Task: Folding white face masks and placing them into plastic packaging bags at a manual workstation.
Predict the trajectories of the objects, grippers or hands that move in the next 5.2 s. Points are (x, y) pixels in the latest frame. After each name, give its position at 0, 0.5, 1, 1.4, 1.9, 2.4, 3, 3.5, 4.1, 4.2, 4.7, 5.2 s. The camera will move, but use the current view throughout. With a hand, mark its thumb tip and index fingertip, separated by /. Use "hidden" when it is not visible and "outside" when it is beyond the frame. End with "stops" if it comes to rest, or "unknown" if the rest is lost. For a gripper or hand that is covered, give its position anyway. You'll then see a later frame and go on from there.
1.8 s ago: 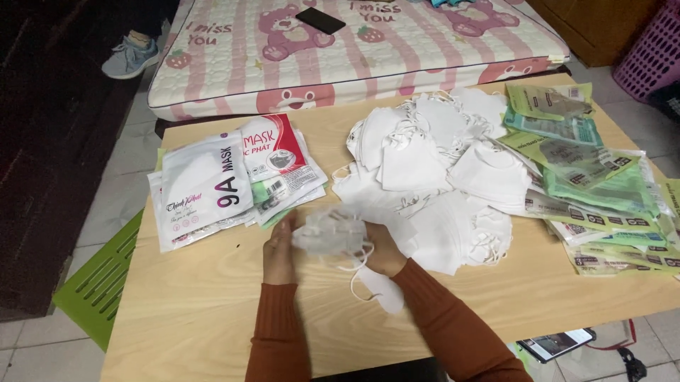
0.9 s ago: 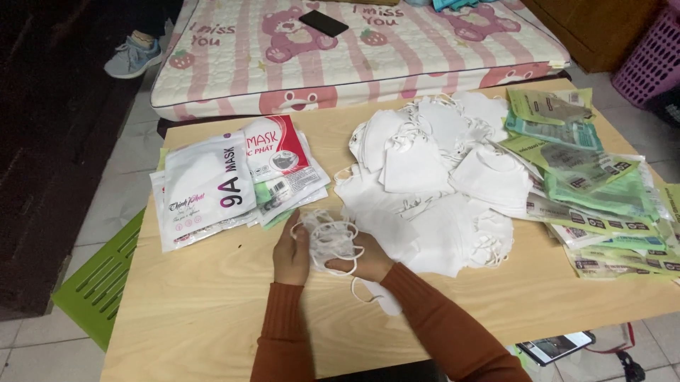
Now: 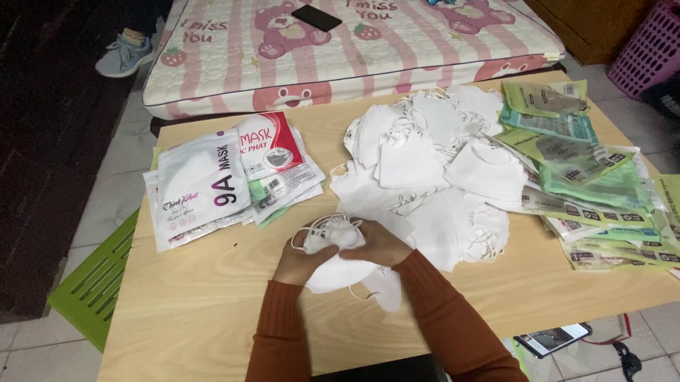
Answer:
stack of white face masks: (336, 250) (323, 234) (324, 235) stops
left hand: (338, 250)/(323, 231) (311, 222)/(315, 222) (307, 221)/(313, 219) (310, 223)/(316, 219) stops
right hand: (340, 257)/(337, 230) (351, 236)/(348, 206) (352, 230)/(356, 191) (346, 233)/(345, 216) (353, 224)/(346, 211) (359, 216)/(351, 209) (353, 225)/(347, 211) (339, 243)/(342, 220) (343, 237)/(342, 217) (339, 242)/(341, 218) (344, 231)/(349, 195) (343, 232)/(340, 215)

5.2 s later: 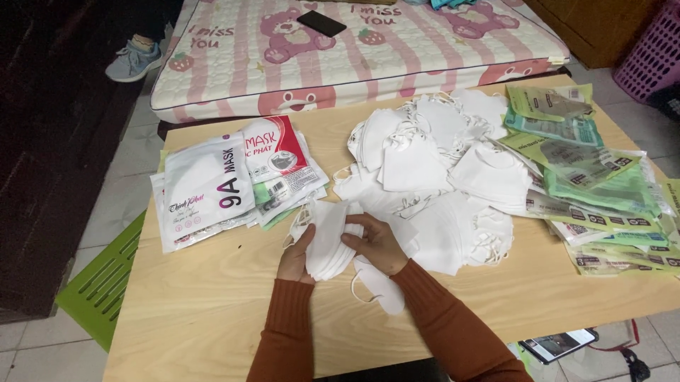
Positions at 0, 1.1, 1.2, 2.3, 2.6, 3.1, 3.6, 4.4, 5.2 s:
stack of white face masks: (330, 239) (330, 240) (330, 239) (326, 231) (325, 226) (325, 225) (259, 216) (353, 237) (382, 219)
green Bao An 9A bag: (602, 190) (602, 190) (602, 190) (602, 190) (602, 190) (625, 176) (350, 269) (300, 277) (297, 278)
left hand: (314, 225)/(321, 223) (311, 226)/(317, 227) (311, 226)/(314, 225) (331, 250)/(320, 237) (326, 242)/(315, 228) (326, 240)/(311, 227) (257, 234)/(244, 213) (320, 270)/(308, 259) (334, 302)/(323, 274)
right hand: (345, 235)/(342, 218) (351, 233)/(349, 207) (352, 229)/(351, 207) (347, 247)/(351, 222) (520, 197)/(511, 186) (652, 176)/(659, 170) (392, 234)/(387, 234) (361, 247)/(362, 238) (390, 228)/(392, 218)

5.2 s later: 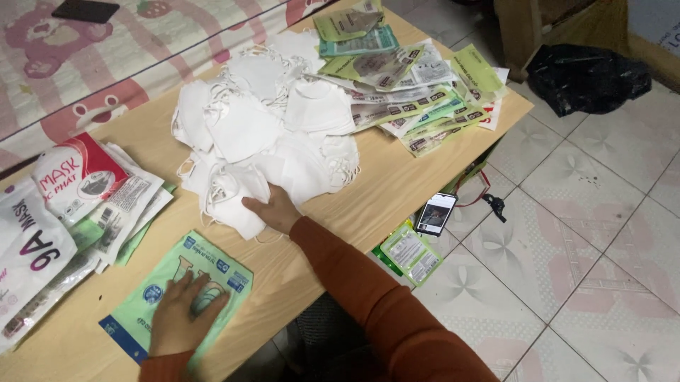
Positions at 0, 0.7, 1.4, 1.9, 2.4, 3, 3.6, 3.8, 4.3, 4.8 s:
stack of white face masks: (236, 198) (237, 205) (233, 207) (234, 207) (238, 206) (201, 290) (205, 279) (204, 279) (210, 294) (209, 295)
green Bao An 9A bag: (177, 300) (163, 320) (183, 304) (119, 320) (166, 321) (144, 334) (119, 346) (123, 343) (126, 337) (142, 321)
left hand: (227, 300)/(208, 280) (231, 299)/(213, 257) (131, 344)/(125, 347) outside/(103, 381) (231, 298)/(216, 291) (201, 302)/(193, 304) (175, 313)/(172, 307) (177, 309)/(173, 307) (173, 311)/(167, 305) (190, 305)/(189, 300)
right hand: (246, 202)/(247, 192) (239, 205)/(248, 197) (237, 208)/(245, 199) (246, 210)/(248, 201) (248, 203)/(247, 199) (198, 296)/(203, 243) (212, 317)/(192, 311) (210, 312)/(187, 310) (210, 288)/(218, 271) (213, 294)/(217, 283)

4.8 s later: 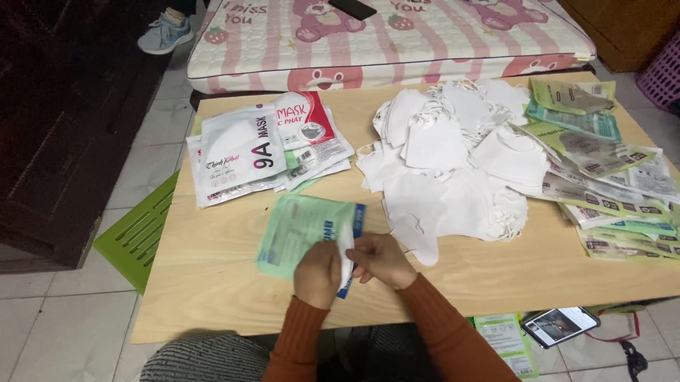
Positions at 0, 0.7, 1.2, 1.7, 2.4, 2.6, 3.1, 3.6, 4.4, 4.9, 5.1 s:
green Bao An 9A bag: (308, 240) (320, 249) (343, 261) (326, 246) (291, 124) (293, 127) (299, 127) stops
white face mask: hidden hidden hidden hidden hidden hidden (416, 196) (405, 197) (354, 216) (345, 218) hidden
white face mask: (415, 236) (415, 236) (415, 236) (415, 236) (415, 236) (415, 236) (415, 236) (415, 236) (411, 220) (391, 219) (367, 233)
left hand: (338, 251)/(336, 246) (335, 255)/(333, 246) (270, 243)/(324, 234) (275, 227)/(283, 234) (247, 230)/(255, 230) (248, 232)/(256, 233) (296, 215)/(300, 217) (336, 201)/(341, 197) (338, 211)/(314, 182) (331, 199)/(343, 199) (349, 215)/(349, 212)
right hand: (350, 254)/(351, 248) (385, 224)/(385, 213) (369, 254)/(363, 243) (348, 259)/(346, 247) (312, 130)/(328, 115) (334, 132)/(346, 116) (421, 208)/(441, 187) (424, 180)/(425, 177) (418, 210)/(430, 185) (410, 192)/(414, 186) (385, 204)/(386, 203)

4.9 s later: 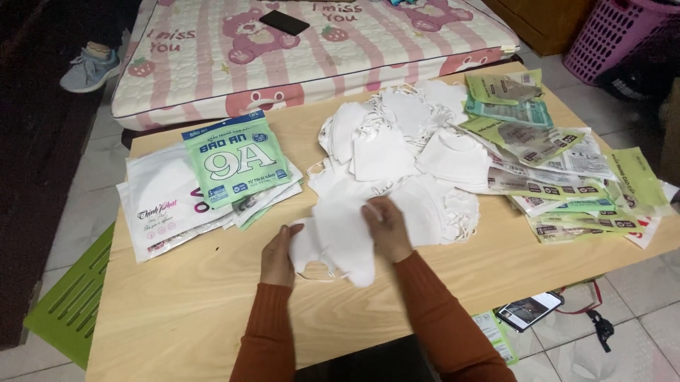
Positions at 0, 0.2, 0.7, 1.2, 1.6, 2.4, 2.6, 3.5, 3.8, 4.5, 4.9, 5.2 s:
white face mask: (345, 242) (325, 259) (322, 255) (336, 290) (338, 282) (342, 295) (342, 301) (346, 290) (346, 296) (349, 291) (349, 289) (350, 300)
white face mask: hidden (392, 218) (372, 219) (325, 250) (326, 246) hidden hidden hidden hidden hidden hidden hidden
white face mask: hidden hidden hidden (418, 210) (413, 206) (337, 255) (332, 262) hidden hidden hidden hidden hidden
white face mask: hidden hidden hidden hidden hidden (411, 208) (411, 208) (337, 245) (331, 256) (329, 255) (328, 252) hidden
white face mask: hidden hidden hidden hidden hidden hidden hidden hidden (419, 208) (398, 215) (390, 210) (333, 259)
left hand: (286, 228)/(299, 224) (307, 240)/(308, 236) (299, 243)/(300, 228) (310, 240)/(311, 233) (303, 239)/(301, 223) (305, 233)/(314, 230) (314, 243)/(315, 237) (300, 229)/(313, 230) (312, 240)/(311, 237) (314, 243)/(316, 234) (310, 241)/(313, 232) (316, 240)/(319, 238)
right hand: (364, 209)/(367, 201) (341, 224)/(342, 222) (387, 212)/(391, 204) (332, 239)/(335, 226) (410, 206)/(425, 189) (341, 241)/(346, 217) (332, 238)/(333, 214) (351, 228)/(356, 213) (373, 209)/(372, 203) (415, 200)/(413, 196) (411, 195)/(409, 191) (336, 231)/(332, 222)

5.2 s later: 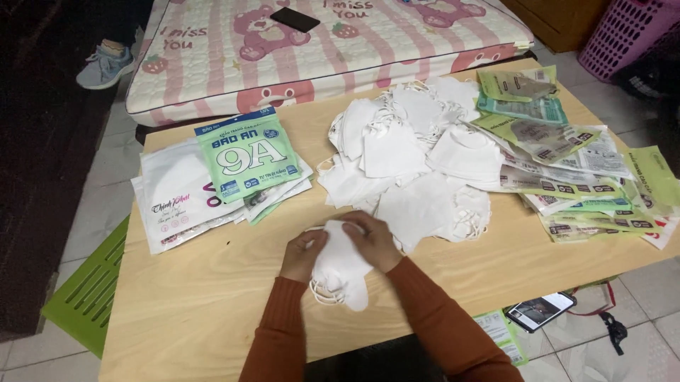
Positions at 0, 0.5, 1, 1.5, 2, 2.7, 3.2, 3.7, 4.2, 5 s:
white face mask: (356, 296) (355, 291) (356, 289) (355, 291) (354, 289) (356, 289) (355, 290) (368, 263) (352, 278) (352, 275)
white face mask: (412, 210) (402, 210) (399, 214) (340, 240) (318, 233) (312, 234) (309, 235) (306, 234) (331, 236) (333, 235)
white face mask: hidden hidden hidden (387, 195) (379, 207) (336, 243) hidden hidden hidden hidden
left hand: (323, 236)/(326, 234) (319, 233)/(315, 218) (311, 229)/(309, 237) (305, 229)/(311, 230) (302, 225)/(298, 218) (319, 231)/(319, 225) (291, 233)/(288, 220) (288, 232)/(286, 220) (317, 232)/(315, 225) (316, 233)/(317, 223)
right hand: (343, 228)/(339, 218) (411, 211)/(418, 200) (412, 206)/(416, 200) (356, 225)/(362, 212) (387, 208)/(408, 187) (346, 229)/(348, 219) (343, 252)/(354, 228) (365, 217)/(373, 205) (345, 231)/(351, 215) (427, 203)/(449, 181)

